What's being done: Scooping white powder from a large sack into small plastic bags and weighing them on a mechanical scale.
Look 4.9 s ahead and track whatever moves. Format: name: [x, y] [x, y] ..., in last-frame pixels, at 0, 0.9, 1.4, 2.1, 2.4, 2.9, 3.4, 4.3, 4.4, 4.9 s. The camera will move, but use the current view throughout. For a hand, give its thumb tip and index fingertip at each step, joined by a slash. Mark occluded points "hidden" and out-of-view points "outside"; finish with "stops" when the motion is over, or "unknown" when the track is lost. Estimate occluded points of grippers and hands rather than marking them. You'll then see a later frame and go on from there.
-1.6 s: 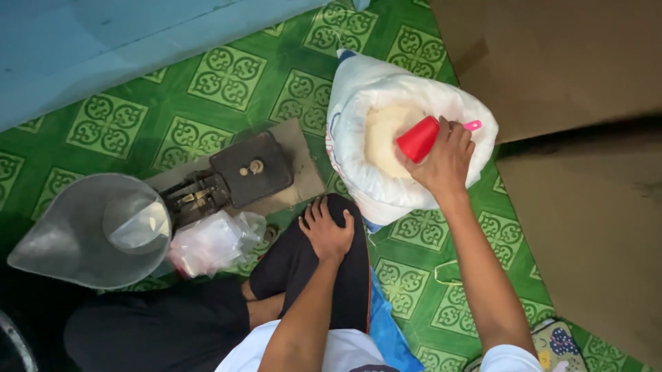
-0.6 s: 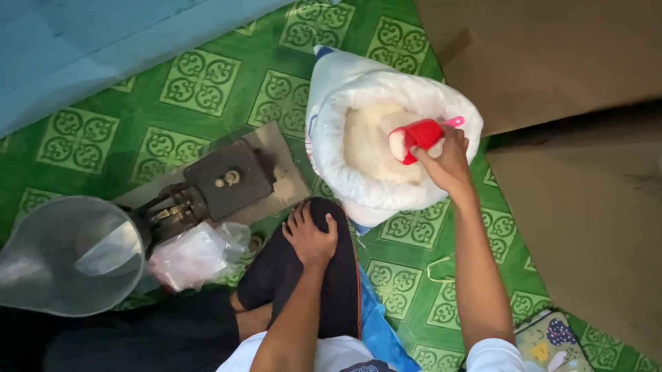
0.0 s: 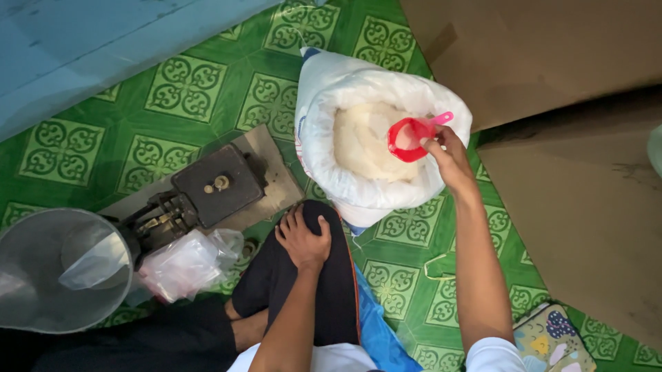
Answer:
red plastic cup: [412, 138] [280, 188] [140, 234] [98, 242] [108, 234] [96, 242] [70, 260] [43, 270] [40, 271] [34, 273]
small clear plastic bag of powder: [95, 262] [95, 262] [95, 262] [133, 238] [129, 243] [110, 260] [87, 271] [91, 265] [90, 267] [84, 274]
left hand: [320, 219]/[302, 208] [328, 246]/[307, 221] [222, 330]/[226, 319] [115, 243]/[103, 234] [111, 249]/[100, 234] [96, 253]/[84, 237] [77, 269]/[54, 251] [98, 272]/[55, 259] [98, 275]/[53, 262] [96, 291]/[64, 276]
right hand: [420, 143]/[425, 133] [284, 190]/[304, 175] [132, 248]/[163, 205] [87, 262]/[124, 214] [95, 252]/[136, 207] [86, 264]/[122, 212] [66, 289]/[88, 231] [68, 298]/[42, 244] [66, 299]/[38, 246] [61, 302]/[34, 249]

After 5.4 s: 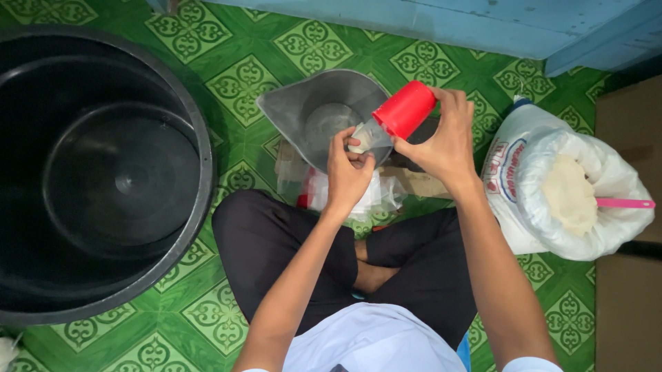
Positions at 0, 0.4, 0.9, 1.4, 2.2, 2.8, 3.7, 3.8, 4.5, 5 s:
red plastic cup: [404, 109] [405, 110] [404, 109] [409, 109] [403, 110] [413, 110] [401, 111] [404, 111] [443, 127] [560, 170]
small clear plastic bag of powder: [366, 136] [367, 138] [366, 137] [367, 137] [365, 137] [367, 137] [365, 137] [365, 137] [375, 127] [375, 127]
left hand: [368, 158]/[354, 131] [362, 165]/[348, 134] [360, 168]/[347, 137] [358, 170]/[346, 140] [358, 170]/[347, 139] [357, 172]/[346, 142] [358, 173]/[347, 141] [358, 174]/[347, 142] [402, 231]/[403, 204] [453, 320]/[452, 268]
right hand: [393, 141]/[427, 92] [393, 142]/[428, 92] [394, 143]/[426, 93] [399, 141]/[432, 92] [394, 141]/[425, 91] [402, 139]/[438, 95] [391, 143]/[423, 89] [392, 142]/[425, 91] [449, 138]/[467, 119] [571, 179]/[587, 175]

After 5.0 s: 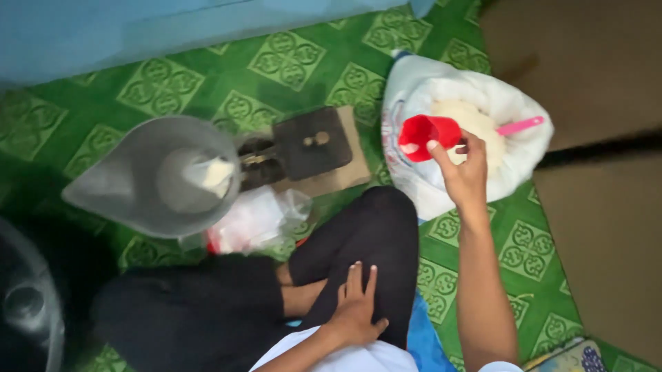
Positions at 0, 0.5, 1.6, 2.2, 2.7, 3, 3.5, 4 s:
red plastic cup: [428, 135] [524, 139] [473, 131] [479, 128] [475, 134] stops
small clear plastic bag of powder: [209, 174] [209, 174] [209, 174] [209, 174] [209, 174] [209, 174] [215, 178] [227, 173]
left hand: [387, 322]/[373, 267] [392, 320]/[373, 262] [400, 322]/[374, 264] [400, 321]/[375, 262] [390, 313]/[380, 262] [331, 260]/[335, 238] [207, 214]/[198, 189] [216, 204]/[213, 197]
right hand: [434, 145]/[453, 132] [500, 144]/[546, 146] [462, 139]/[503, 123] [498, 124]/[505, 127] [445, 147]/[479, 124] [341, 155]/[347, 140] [217, 173]/[205, 150] [215, 158]/[218, 152]

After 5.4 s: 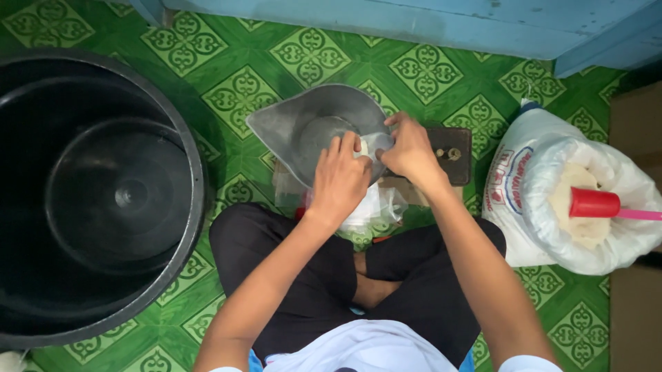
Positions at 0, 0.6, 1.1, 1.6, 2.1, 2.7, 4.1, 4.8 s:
small clear plastic bag of powder: [372, 148] [372, 140] [369, 147] [371, 146] [369, 143] [368, 145] [358, 148] [358, 148]
left hand: [368, 169]/[365, 168] [372, 145]/[362, 121] [364, 137]/[358, 119] [365, 147]/[353, 111] [369, 154]/[356, 113] [370, 159]/[363, 116] [477, 261]/[471, 244] [483, 236]/[467, 228]
right hand: [377, 153]/[388, 129] [377, 144]/[378, 131] [381, 138]/[381, 129] [386, 145]/[398, 132] [382, 135]/[380, 130] [373, 130]/[373, 126] [503, 181]/[512, 163] [582, 206]/[625, 200]

